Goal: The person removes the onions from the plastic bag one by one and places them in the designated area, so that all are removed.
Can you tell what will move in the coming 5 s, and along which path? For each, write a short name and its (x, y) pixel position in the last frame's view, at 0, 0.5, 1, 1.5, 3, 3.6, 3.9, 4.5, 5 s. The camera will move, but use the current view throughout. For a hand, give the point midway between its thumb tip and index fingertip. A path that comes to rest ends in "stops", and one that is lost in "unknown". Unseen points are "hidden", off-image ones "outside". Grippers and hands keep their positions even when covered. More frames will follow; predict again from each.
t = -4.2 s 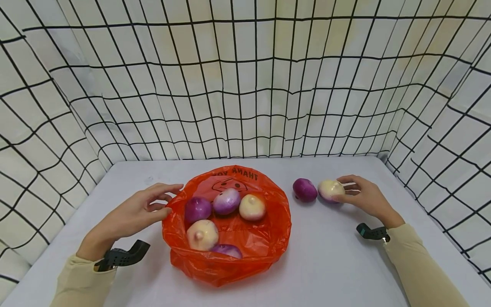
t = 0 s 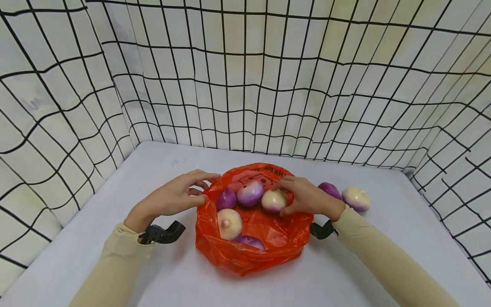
cream onion with purple base: (274, 200) (275, 196) (285, 189) (303, 185) (356, 185) (367, 187) (371, 189) (380, 189) (384, 191)
right hand: (265, 202) (267, 198) (277, 191) (296, 186) (348, 187) (359, 189) (362, 190) (371, 190) (375, 193)

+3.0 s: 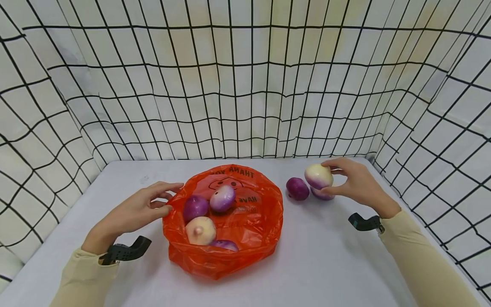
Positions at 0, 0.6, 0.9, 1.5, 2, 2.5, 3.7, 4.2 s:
cream onion with purple base: (318, 177) (330, 176) (334, 177) (342, 176) (346, 178) (348, 181) (348, 188) (345, 190)
right hand: (311, 179) (322, 179) (325, 180) (334, 179) (338, 181) stops

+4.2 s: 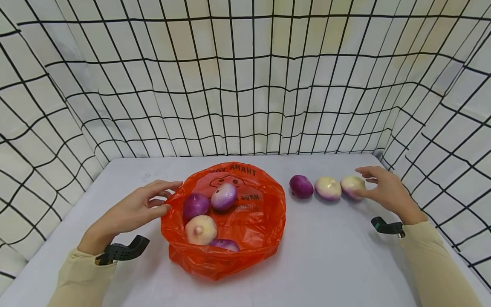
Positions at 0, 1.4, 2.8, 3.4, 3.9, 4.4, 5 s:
right hand: (343, 182) (300, 181) (241, 206) (226, 223) (215, 234) (210, 241) (208, 248)

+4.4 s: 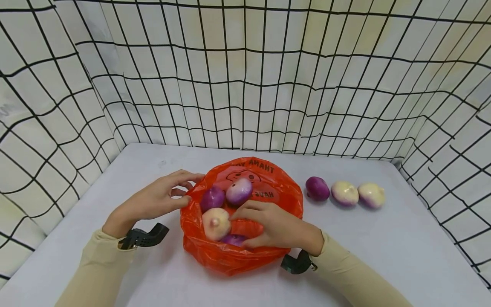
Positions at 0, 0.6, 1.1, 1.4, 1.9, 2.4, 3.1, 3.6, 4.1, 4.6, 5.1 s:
purple onion with cream top: (236, 242) (236, 242) (234, 245) (236, 246) (237, 247) (238, 241) (245, 228) (260, 214) (277, 208) (294, 204) (308, 199)
right hand: (226, 234) (224, 241) (222, 244) (222, 245) (224, 247) (227, 242) (233, 229) (249, 216) (265, 208) (282, 204) (296, 200)

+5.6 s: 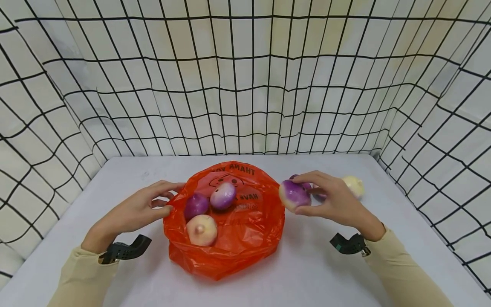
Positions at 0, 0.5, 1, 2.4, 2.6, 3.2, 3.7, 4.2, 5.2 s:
purple onion with cream top: (295, 195) (299, 193) (302, 193) (302, 206) (302, 206) (304, 208) (305, 210) (305, 211) (300, 212)
right hand: (284, 197) (290, 194) (292, 194) (290, 207) (291, 208) (292, 208) (296, 205) (297, 203) (277, 187)

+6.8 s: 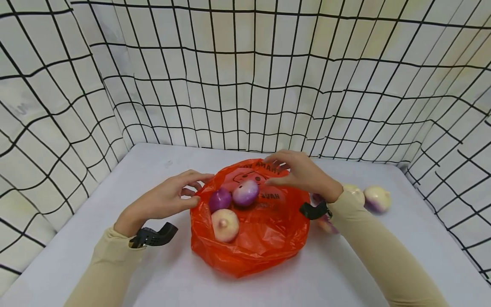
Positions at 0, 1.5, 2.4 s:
right hand: (256, 174) (240, 184) (233, 192)

